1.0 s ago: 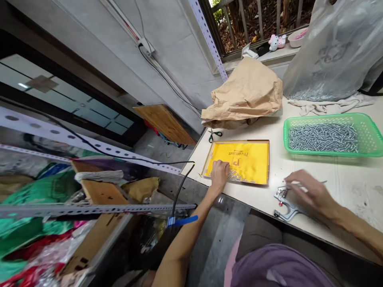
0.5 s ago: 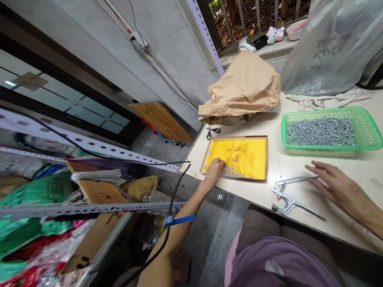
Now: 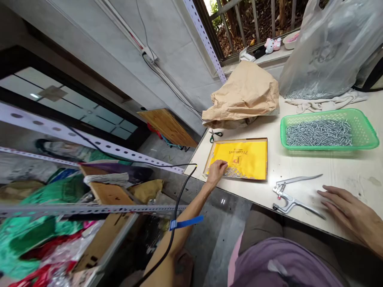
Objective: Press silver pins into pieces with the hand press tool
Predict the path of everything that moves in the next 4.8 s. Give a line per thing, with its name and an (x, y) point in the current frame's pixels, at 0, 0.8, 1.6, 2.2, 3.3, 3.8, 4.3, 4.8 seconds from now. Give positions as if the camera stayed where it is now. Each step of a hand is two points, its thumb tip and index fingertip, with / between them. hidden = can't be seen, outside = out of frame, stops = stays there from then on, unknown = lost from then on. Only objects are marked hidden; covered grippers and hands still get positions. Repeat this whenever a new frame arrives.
silver hand press tool: (290, 198) (287, 197) (288, 198) (303, 199) (285, 190) (296, 179) (288, 197) (288, 197)
left hand: (226, 165)/(227, 166) (280, 202)/(275, 206) (276, 202)/(273, 207) (300, 206)/(306, 188) (320, 229)/(320, 208) (317, 226)/(314, 206) (258, 176)/(261, 176) (223, 163)/(222, 164)
right hand: (325, 202)/(313, 193) (307, 207)/(301, 206) (304, 207)/(302, 188) (308, 209)/(309, 191) (306, 175)/(306, 176) (274, 197)/(277, 203) (294, 140)/(294, 137) (316, 183)/(305, 167)

